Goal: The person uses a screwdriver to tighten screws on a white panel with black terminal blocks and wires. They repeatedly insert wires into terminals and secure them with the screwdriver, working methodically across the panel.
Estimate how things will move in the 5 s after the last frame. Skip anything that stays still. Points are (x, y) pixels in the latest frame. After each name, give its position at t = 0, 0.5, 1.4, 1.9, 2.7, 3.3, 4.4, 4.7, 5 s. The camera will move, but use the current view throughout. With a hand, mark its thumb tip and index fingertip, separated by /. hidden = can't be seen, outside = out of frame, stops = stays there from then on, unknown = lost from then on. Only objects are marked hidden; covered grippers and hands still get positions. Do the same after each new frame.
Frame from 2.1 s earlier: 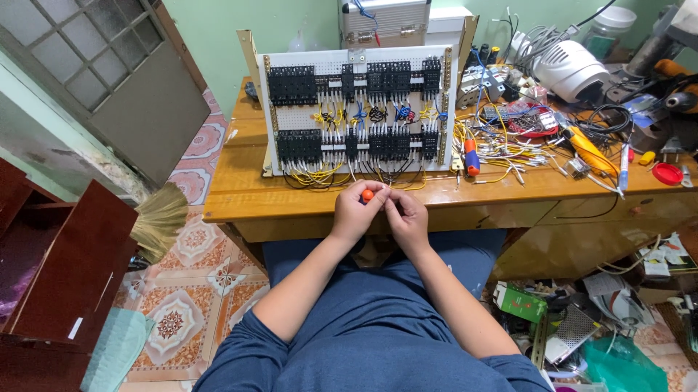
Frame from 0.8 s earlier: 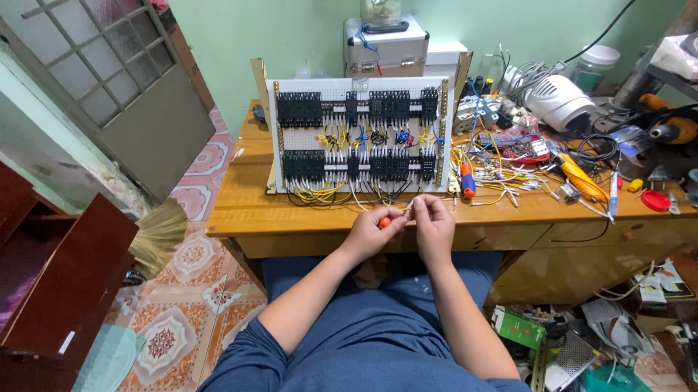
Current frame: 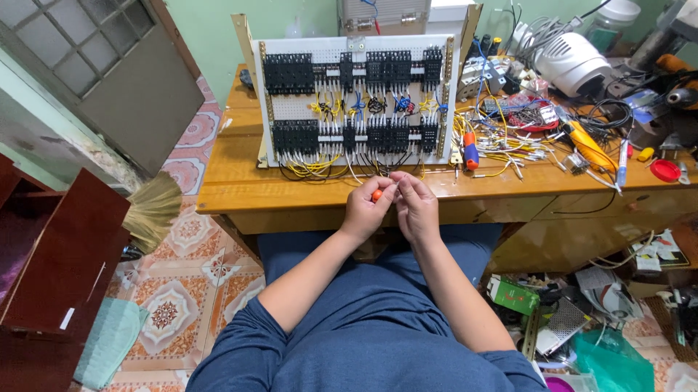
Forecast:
orange and blue screwdriver: (376, 195) (376, 194) (369, 198) (368, 198) (367, 198) (366, 199) (433, 153) (445, 159) (453, 170)
yellow wire with white ends: (387, 175) (386, 175) (406, 188) (405, 188) (405, 185) (404, 185) hidden hidden hidden
left hand: (393, 186)/(396, 186) (392, 185)/(396, 188) (386, 189)/(388, 187) (387, 190)/(389, 188) (387, 190)/(389, 187) (384, 191)/(386, 189) (444, 159)/(444, 141) (450, 166)/(460, 153) (465, 188)/(477, 171)
right hand: (403, 176)/(398, 171) (402, 181)/(399, 175) (431, 168)/(433, 161) (429, 166)/(431, 159) (429, 166)/(430, 159) (428, 165)/(430, 157) (432, 161)/(439, 149) stops

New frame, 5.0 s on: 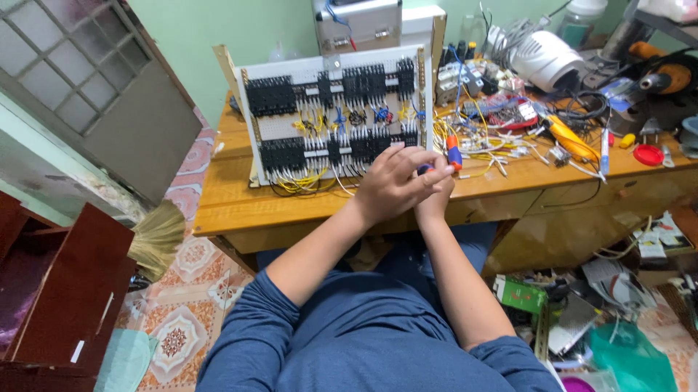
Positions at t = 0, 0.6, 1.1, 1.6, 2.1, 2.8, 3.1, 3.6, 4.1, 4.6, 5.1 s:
orange and blue screwdriver: (428, 170) (416, 163) (425, 166) (417, 168) (414, 169) (419, 167) (413, 168) (410, 169) (424, 167) (419, 165) (418, 161)
left hand: (442, 187)/(450, 169) (434, 170)/(437, 160) (428, 174)/(441, 167) (420, 175)/(436, 163) (416, 176)/(434, 166) (425, 176)/(433, 169) (424, 173)/(442, 155) (424, 171)/(431, 163) (435, 171)/(418, 158) (419, 167)/(444, 158) (419, 166)/(433, 157)

